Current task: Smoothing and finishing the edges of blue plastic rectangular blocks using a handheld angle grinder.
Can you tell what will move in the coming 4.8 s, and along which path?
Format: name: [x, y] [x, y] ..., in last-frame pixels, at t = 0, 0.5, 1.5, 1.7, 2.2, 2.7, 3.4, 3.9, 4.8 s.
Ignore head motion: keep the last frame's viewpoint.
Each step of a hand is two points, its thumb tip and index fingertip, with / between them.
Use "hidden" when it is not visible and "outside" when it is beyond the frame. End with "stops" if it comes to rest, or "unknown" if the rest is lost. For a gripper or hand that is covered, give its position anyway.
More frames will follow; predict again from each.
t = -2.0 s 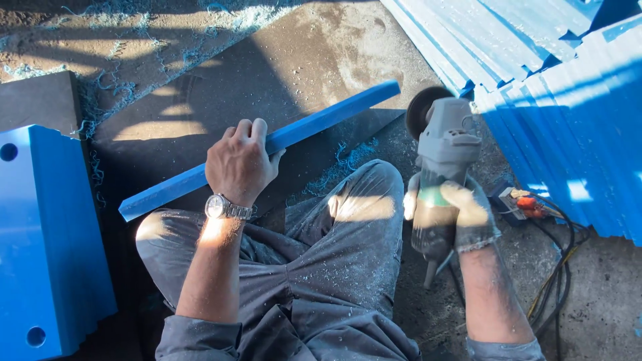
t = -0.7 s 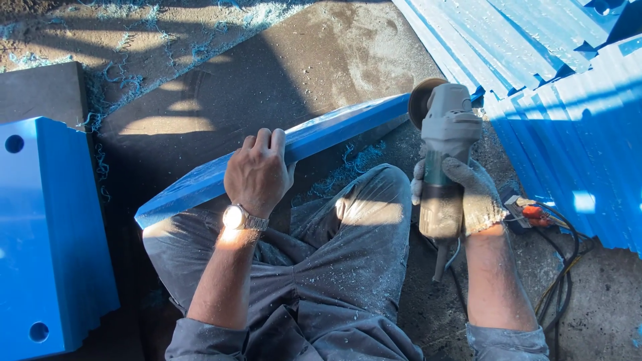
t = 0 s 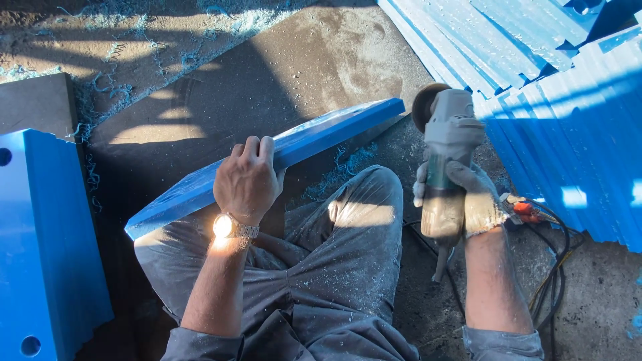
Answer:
blue plastic block: [283, 149] [284, 149] [271, 152] [256, 163] [287, 141] [253, 157] [257, 155] [259, 156] [292, 146]
grey angle grinder: [446, 166] [413, 177] [328, 207] [315, 217] [276, 231] [308, 211] [223, 256] [208, 265] [246, 261]
left hand: [283, 169]/[266, 145] [283, 165]/[267, 145] [188, 204]/[150, 198] [189, 205]/[148, 197] [190, 203]/[153, 192] [187, 203]/[150, 191] [184, 204]/[152, 193] [185, 204]/[155, 191] [191, 206]/[160, 194]
right hand: [451, 167]/[428, 156] [413, 182]/[397, 166] [322, 212]/[315, 196] [306, 225]/[295, 215] [269, 242]/[263, 233] [299, 214]/[292, 212] [210, 273]/[219, 251] [188, 286]/[202, 260] [227, 272]/[236, 247]

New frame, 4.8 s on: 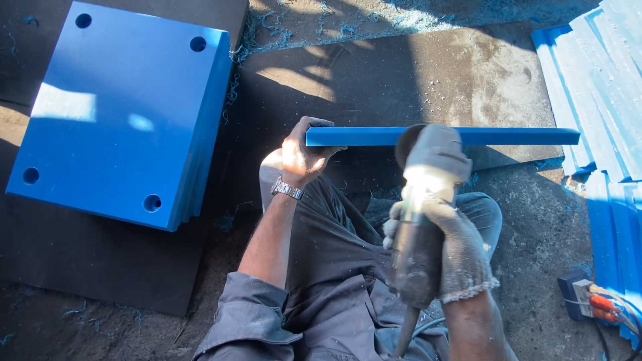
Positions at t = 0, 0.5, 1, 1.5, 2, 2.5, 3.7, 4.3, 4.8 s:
blue plastic block: [466, 136] [443, 137] [420, 137] [439, 138] [435, 140] [436, 137] [436, 137] [444, 136] [463, 110]
grey angle grinder: [425, 207] [425, 206] [619, 214] [553, 232] [568, 211] [612, 228] [555, 206] [583, 259] [624, 295]
left hand: [344, 147]/[326, 125] [346, 149]/[330, 125] [341, 147]/[325, 126] [355, 140]/[339, 118] [350, 140]/[332, 125] [352, 139]/[337, 124] [355, 138]/[340, 123] [513, 143]/[529, 118] [543, 74]/[568, 36]
right hand: [424, 206]/[403, 194] [424, 210]/[405, 201] outside/[597, 198] [573, 237]/[543, 222] [571, 212]/[531, 206] [631, 234]/[585, 211] [553, 214]/[524, 194] [585, 254]/[567, 243] [638, 307]/[603, 273]

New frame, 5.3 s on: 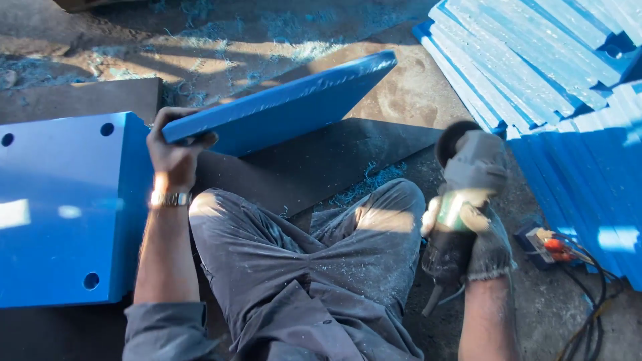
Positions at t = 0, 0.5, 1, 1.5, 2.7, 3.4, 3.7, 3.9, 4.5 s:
blue plastic block: [283, 108] [278, 139] [283, 138] [288, 139] [293, 139] [288, 139] stops
grey angle grinder: [459, 203] [433, 169] [425, 167] [412, 173] [417, 177] [381, 181] [350, 188] [384, 177] [374, 179]
left hand: [219, 142]/[198, 117] [218, 169]/[195, 148] [219, 172]/[200, 151] [221, 174]/[203, 154] [223, 177]/[206, 153] [225, 177]/[209, 153] [217, 180]/[206, 153] [223, 176]/[207, 152] [230, 172]/[208, 151]
right hand: [465, 216]/[446, 194] [428, 172]/[412, 178] [415, 173]/[408, 166] [404, 182]/[397, 165] [411, 184]/[399, 177] [340, 202]/[336, 182] [330, 207]/[328, 188] [333, 205]/[331, 189] [328, 203]/[332, 192]

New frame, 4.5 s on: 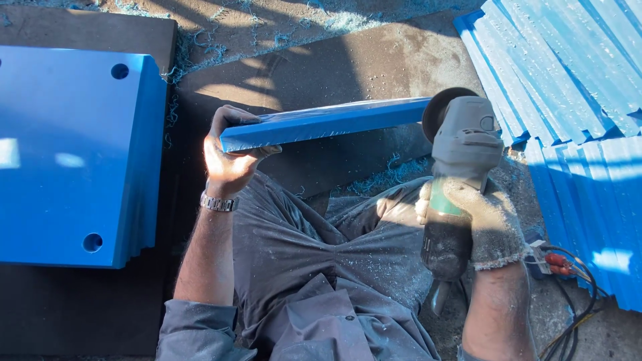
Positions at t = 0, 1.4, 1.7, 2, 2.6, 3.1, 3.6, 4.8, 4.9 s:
blue plastic block: [346, 120] [352, 120] [310, 124] [344, 123] [342, 123] [341, 125] [377, 119] [390, 116] [372, 116]
grey angle grinder: [455, 185] [318, 198] [349, 196] [284, 206] [278, 211] [294, 230] [350, 219] [360, 205] [343, 209]
left hand: [277, 149]/[252, 120] [275, 149]/[251, 123] [278, 148]/[252, 122] [272, 148]/[253, 124] [270, 149]/[251, 125] [263, 159]/[253, 128] [268, 159]/[257, 130] [279, 150]/[255, 125] [277, 149]/[252, 125]
right hand: [402, 204]/[394, 188] [306, 208]/[308, 180] [334, 211]/[331, 185] [272, 225]/[277, 198] [262, 232]/[270, 203] [285, 245]/[284, 215] [347, 217]/[333, 201] [347, 223]/[344, 194] [330, 227]/[328, 197]

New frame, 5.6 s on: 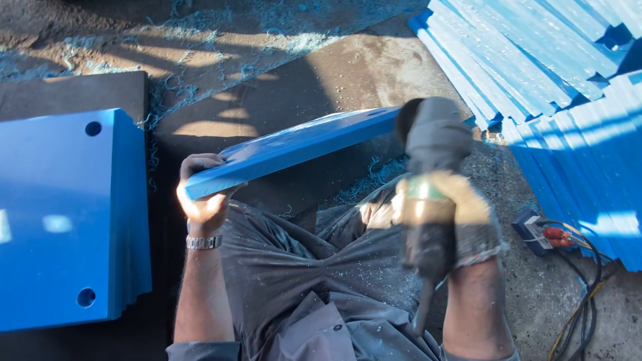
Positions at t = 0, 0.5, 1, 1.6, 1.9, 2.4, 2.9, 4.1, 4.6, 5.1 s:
blue plastic block: [311, 141] [310, 117] [276, 103] [313, 137] [306, 136] [306, 138] stops
grey angle grinder: [431, 183] [475, 201] [486, 200] [473, 211] [462, 198] [470, 164] [467, 142] [448, 147] [423, 158] [360, 186]
left hand: [247, 182]/[218, 165] [271, 134]/[265, 104] [368, 59]/[367, 50] [233, 165]/[210, 147] [234, 175]/[205, 158] [234, 179]/[208, 160] [230, 178]/[207, 159] [237, 178]/[209, 163] [235, 179]/[208, 164] [228, 184]/[207, 167]
right hand: [442, 172]/[416, 178] [490, 195]/[449, 203] [495, 202]/[457, 198] [479, 205]/[447, 196] [450, 198]/[437, 208] [469, 160]/[452, 157] [462, 136]/[451, 132] [441, 139]/[433, 138] [414, 152]/[406, 151] [341, 198]/[349, 188]

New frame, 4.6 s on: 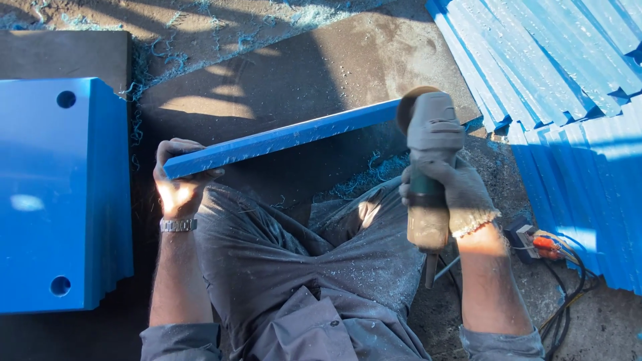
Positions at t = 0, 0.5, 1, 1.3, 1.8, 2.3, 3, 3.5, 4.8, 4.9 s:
blue plastic block: [299, 133] [304, 136] [329, 130] [304, 140] [300, 141] [302, 143] [303, 142] [300, 143] [313, 142] [316, 140]
grey angle grinder: [432, 169] [359, 193] [311, 205] [354, 199] [258, 227] [230, 232] [221, 239] [221, 241] [358, 216] [398, 201]
left hand: [222, 170]/[193, 152] [214, 176]/[191, 155] [225, 179]/[195, 157] [228, 182]/[196, 160] [226, 176]/[196, 157] [220, 177]/[200, 160] [221, 171]/[202, 157] [221, 175]/[201, 157] [234, 184]/[207, 163] [234, 182]/[209, 163]
right hand: [423, 162]/[414, 158] [337, 205]/[347, 193] [293, 227]/[297, 198] [339, 201]/[336, 193] [240, 241]/[244, 214] [213, 244]/[222, 215] [202, 257]/[214, 226] [205, 254]/[218, 227] [357, 206]/[343, 208] [370, 202]/[355, 203]

